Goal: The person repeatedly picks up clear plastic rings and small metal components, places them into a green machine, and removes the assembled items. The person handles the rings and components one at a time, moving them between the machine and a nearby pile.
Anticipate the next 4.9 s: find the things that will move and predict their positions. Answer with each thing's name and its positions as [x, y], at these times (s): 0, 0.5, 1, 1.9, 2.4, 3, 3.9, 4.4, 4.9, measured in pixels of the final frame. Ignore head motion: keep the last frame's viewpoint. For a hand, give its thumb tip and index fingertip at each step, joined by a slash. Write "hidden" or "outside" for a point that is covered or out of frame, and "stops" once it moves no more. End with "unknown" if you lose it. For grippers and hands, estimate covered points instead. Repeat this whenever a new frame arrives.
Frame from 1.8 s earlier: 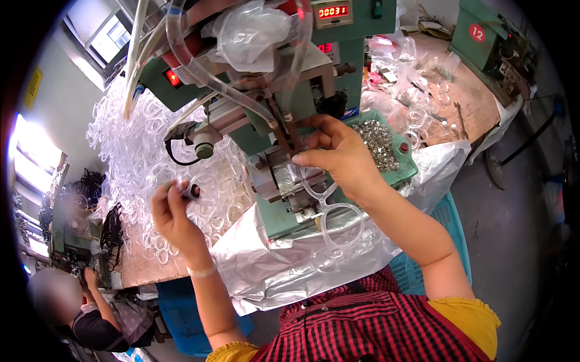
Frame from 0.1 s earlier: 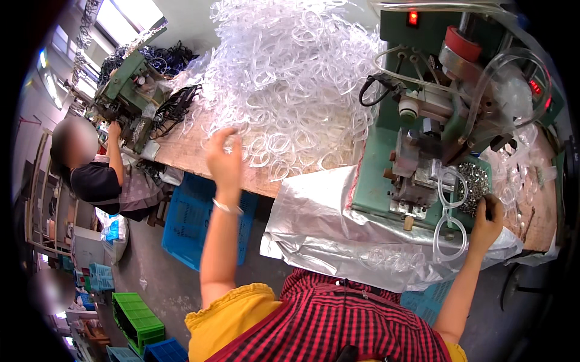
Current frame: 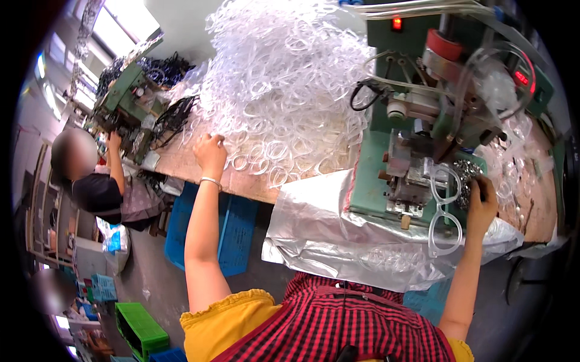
clear plastic eyeglass frame: [207, 138] [229, 138] [337, 146] [455, 208] [450, 208] [450, 208] [450, 208] hidden hidden
clear plastic eyeglass frame: hidden hidden hidden hidden hidden [275, 127] [398, 106] [443, 206] [441, 210]
left hand: [220, 142]/[223, 139] [232, 134]/[231, 133] [324, 140]/[325, 138] [428, 215]/[429, 217] [272, 131]/[272, 126] [284, 120]/[285, 117] [382, 114]/[381, 109] [425, 217]/[431, 219] [226, 142]/[220, 134]
right hand: [476, 184]/[477, 178] [480, 229]/[482, 222] [439, 165]/[448, 142] [465, 189]/[471, 184] [478, 189]/[479, 184] [477, 226]/[481, 217] [442, 171]/[453, 139] [462, 190]/[467, 186] [475, 182]/[476, 175]

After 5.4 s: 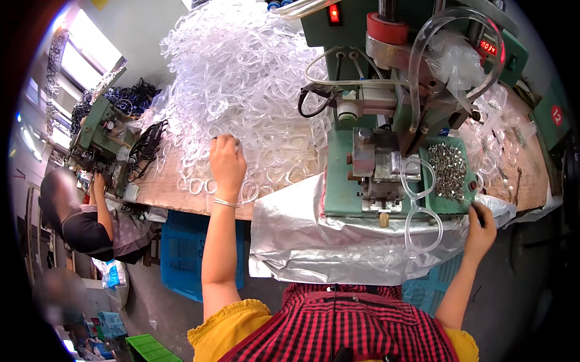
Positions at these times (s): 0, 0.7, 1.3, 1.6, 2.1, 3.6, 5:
clear plastic eyeglass frame: [227, 138] [284, 155] [418, 211] [428, 202] [419, 205] [419, 205] hidden
clear plastic eyeglass frame: hidden hidden hidden hidden hidden [326, 133] [419, 200]
left hand: [238, 146]/[237, 143] [275, 153]/[274, 149] [395, 216]/[393, 216] [402, 218]/[406, 217] [243, 180]/[234, 172] [301, 134]/[295, 115] [157, 141]/[152, 142]
right hand: [471, 207]/[473, 201] [413, 154]/[425, 127] [454, 197]/[464, 187] [453, 170]/[456, 165] [458, 167]/[458, 161] [409, 154]/[418, 122] [475, 180]/[480, 171]

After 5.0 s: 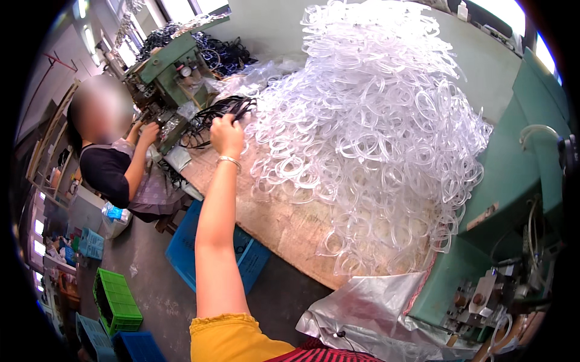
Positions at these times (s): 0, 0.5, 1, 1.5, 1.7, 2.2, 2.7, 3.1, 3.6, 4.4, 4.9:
clear plastic eyeglass frame: hidden [236, 165] [365, 254] [530, 293] [536, 291] [501, 351] [494, 348] [491, 350] [491, 350] [491, 350] hidden
clear plastic eyeglass frame: hidden hidden hidden hidden hidden hidden hidden [257, 196] [240, 158] [403, 255] hidden
left hand: [239, 125]/[232, 122] [229, 172]/[227, 168] [367, 238]/[373, 230] [520, 294]/[530, 279] [525, 293]/[533, 279] [485, 344]/[492, 348] [470, 350]/[474, 354] [415, 314]/[427, 309] [245, 162]/[237, 163] [395, 226]/[388, 221] [507, 324]/[506, 322]
right hand: [510, 311]/[517, 304] [510, 311]/[516, 304] [514, 307]/[524, 292] [503, 307]/[517, 284] [505, 306]/[519, 284] [494, 334]/[512, 316] [504, 307]/[509, 304] [509, 296]/[514, 289] [510, 303]/[513, 296] [507, 298]/[520, 279] [497, 324]/[518, 293]

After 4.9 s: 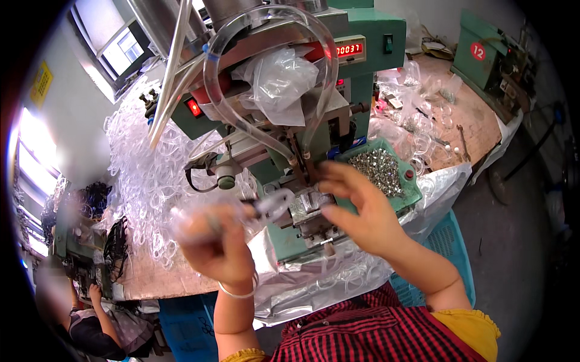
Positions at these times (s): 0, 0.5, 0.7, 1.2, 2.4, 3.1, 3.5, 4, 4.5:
clear plastic eyeglass frame: [237, 213] [344, 229] [348, 227] [340, 230] [340, 230] hidden hidden hidden hidden
clear plastic eyeglass frame: hidden hidden hidden hidden [207, 222] [244, 206] [242, 205] [229, 183] [344, 228]
left hand: [238, 219]/[228, 220] [336, 244]/[336, 245] [344, 242]/[340, 242] outside/[297, 352] [210, 227]/[201, 216] [230, 215]/[218, 205] [225, 214]/[217, 209] [219, 200]/[203, 193] [340, 240]/[337, 243]
right hand: [329, 207]/[330, 167] [387, 175]/[391, 171] [390, 172]/[393, 166] [388, 178]/[390, 169] [326, 188]/[327, 159] [313, 193]/[318, 163] [325, 189]/[327, 178] [321, 200]/[328, 164] [385, 185]/[390, 181]

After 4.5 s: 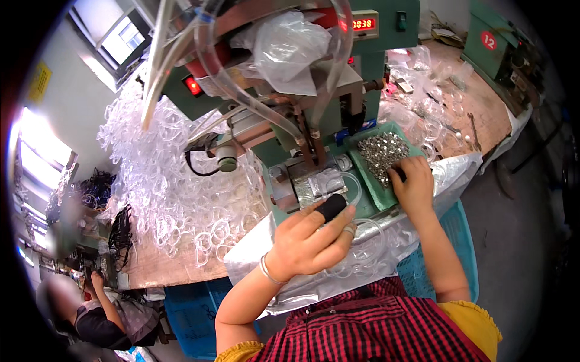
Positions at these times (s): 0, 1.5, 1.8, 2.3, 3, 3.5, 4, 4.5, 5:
clear plastic eyeglass frame: hidden [178, 234] [208, 212] [236, 166] [353, 215] [341, 220] stops
clear plastic eyeglass frame: hidden hidden hidden hidden hidden hidden hidden [195, 194] [235, 168]
left hand: [348, 228]/[346, 231] [180, 219]/[187, 220] [198, 202]/[207, 201] [226, 179]/[208, 172] [352, 224]/[346, 226] [202, 182]/[202, 176] [203, 162]/[204, 157] [191, 184]/[199, 179] [227, 183]/[212, 175]
right hand: [395, 170]/[400, 166] [408, 189]/[407, 182] [336, 168]/[339, 140] [325, 173]/[329, 137] [388, 159]/[390, 151] [412, 156]/[409, 151] [378, 153]/[374, 146] [350, 169]/[349, 149] [320, 176]/[322, 140]

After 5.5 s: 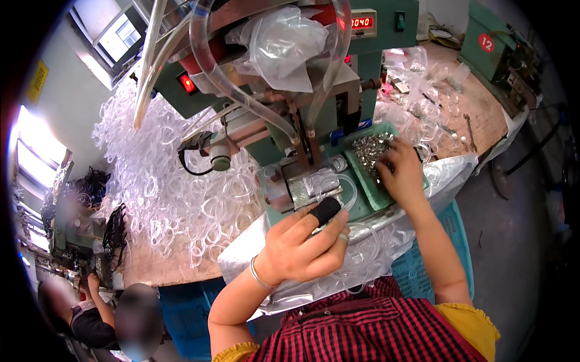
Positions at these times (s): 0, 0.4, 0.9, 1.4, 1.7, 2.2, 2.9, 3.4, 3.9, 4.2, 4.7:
clear plastic eyeglass frame: hidden hidden hidden [159, 153] [191, 183] [219, 170] [342, 216] stops
clear plastic eyeglass frame: hidden hidden hidden hidden hidden hidden hidden hidden hidden [178, 206] [223, 226]
left hand: [341, 229]/[340, 236] [345, 227]/[342, 228] [139, 188]/[134, 195] [169, 157]/[162, 162] [196, 178]/[195, 181] [209, 189]/[195, 175] [337, 227]/[338, 235] [187, 209]/[180, 205] [193, 179]/[188, 171] [178, 208]/[175, 203] [215, 221]/[222, 215]
right hand: [383, 160]/[388, 152] [368, 160]/[366, 152] [384, 153]/[384, 148] [396, 168]/[395, 162] [375, 180]/[370, 168] [319, 173]/[319, 138] [390, 162]/[394, 158] [399, 167]/[397, 160] [384, 165]/[383, 158] [409, 188]/[411, 183] [325, 175]/[330, 141]

